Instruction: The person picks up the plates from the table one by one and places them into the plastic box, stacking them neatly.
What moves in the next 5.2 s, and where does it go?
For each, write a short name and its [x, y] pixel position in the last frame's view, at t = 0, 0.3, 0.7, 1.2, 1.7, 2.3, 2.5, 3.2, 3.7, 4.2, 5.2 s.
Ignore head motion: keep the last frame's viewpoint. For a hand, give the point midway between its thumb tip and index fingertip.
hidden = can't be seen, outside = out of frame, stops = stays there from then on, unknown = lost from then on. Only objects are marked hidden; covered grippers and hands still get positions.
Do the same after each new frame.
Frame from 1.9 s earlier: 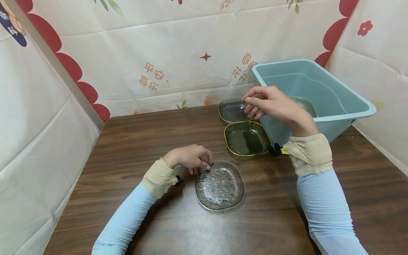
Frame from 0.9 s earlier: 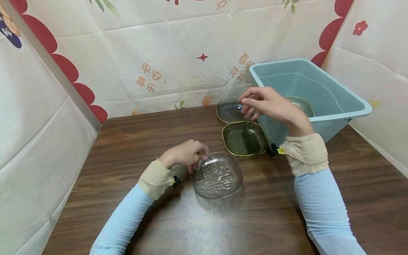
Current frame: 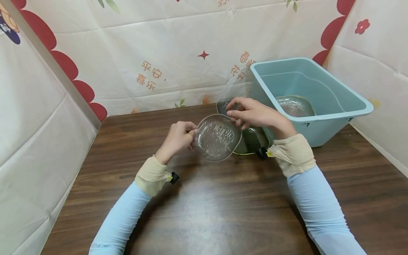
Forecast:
clear textured plate: [217, 137] [215, 131] [212, 128] [212, 123] [213, 122] [218, 115] [222, 111] [232, 100] [250, 92] [251, 89] [289, 62]
left hand: [205, 133] [202, 131] [199, 128] [199, 124] [200, 121] [200, 119] [200, 119] [203, 122] stops
right hand: [233, 112] [231, 113] [229, 113] [229, 111] [231, 109] [237, 104] [241, 99] [254, 87] [271, 81] [272, 77] [312, 51]

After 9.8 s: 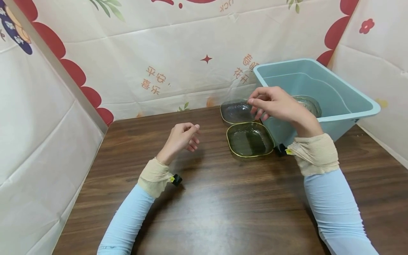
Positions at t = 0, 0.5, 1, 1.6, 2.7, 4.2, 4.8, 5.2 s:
green gold-rimmed plate: [250, 140] [250, 140] [250, 140] [250, 140] [252, 140] [237, 144] [226, 135] [228, 135]
left hand: [207, 129] [208, 130] [213, 132] [218, 132] [237, 140] [224, 141] [214, 134] [216, 133]
right hand: [255, 104] [252, 106] [251, 106] [250, 107] [251, 107] [249, 108] [239, 107] [237, 111]

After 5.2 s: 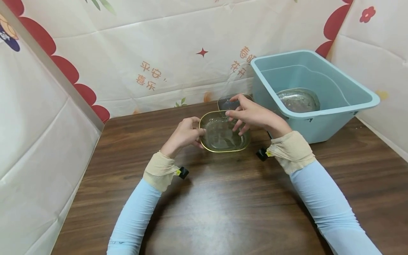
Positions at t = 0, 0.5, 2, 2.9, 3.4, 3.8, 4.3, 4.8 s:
green gold-rimmed plate: [224, 131] [225, 130] [224, 128] [221, 123] [220, 123] [226, 118] [230, 107] [258, 87]
left hand: [213, 129] [213, 127] [212, 125] [209, 122] [209, 122] [204, 110] [205, 109] [210, 115]
right hand: [234, 106] [233, 111] [228, 111] [241, 108] [239, 111] [243, 106] [251, 93] [281, 75]

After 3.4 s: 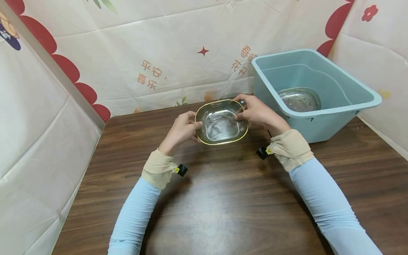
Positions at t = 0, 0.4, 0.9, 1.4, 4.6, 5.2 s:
green gold-rimmed plate: [221, 122] [227, 118] [231, 106] [260, 86] hidden [300, 97]
left hand: [209, 121] [205, 109] [206, 109] [211, 114] [213, 119] [215, 121]
right hand: [239, 110] [244, 105] [252, 92] [282, 74] unknown

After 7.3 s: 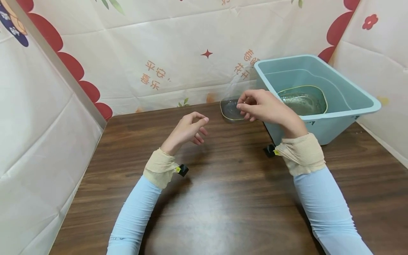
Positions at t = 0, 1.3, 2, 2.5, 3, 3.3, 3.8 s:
gray translucent plate: [233, 110] [233, 110] [233, 110] [235, 109] [234, 109] [231, 110] [224, 108]
left hand: [215, 119] [216, 101] [227, 106] [233, 108] [229, 108] [225, 106] [215, 110]

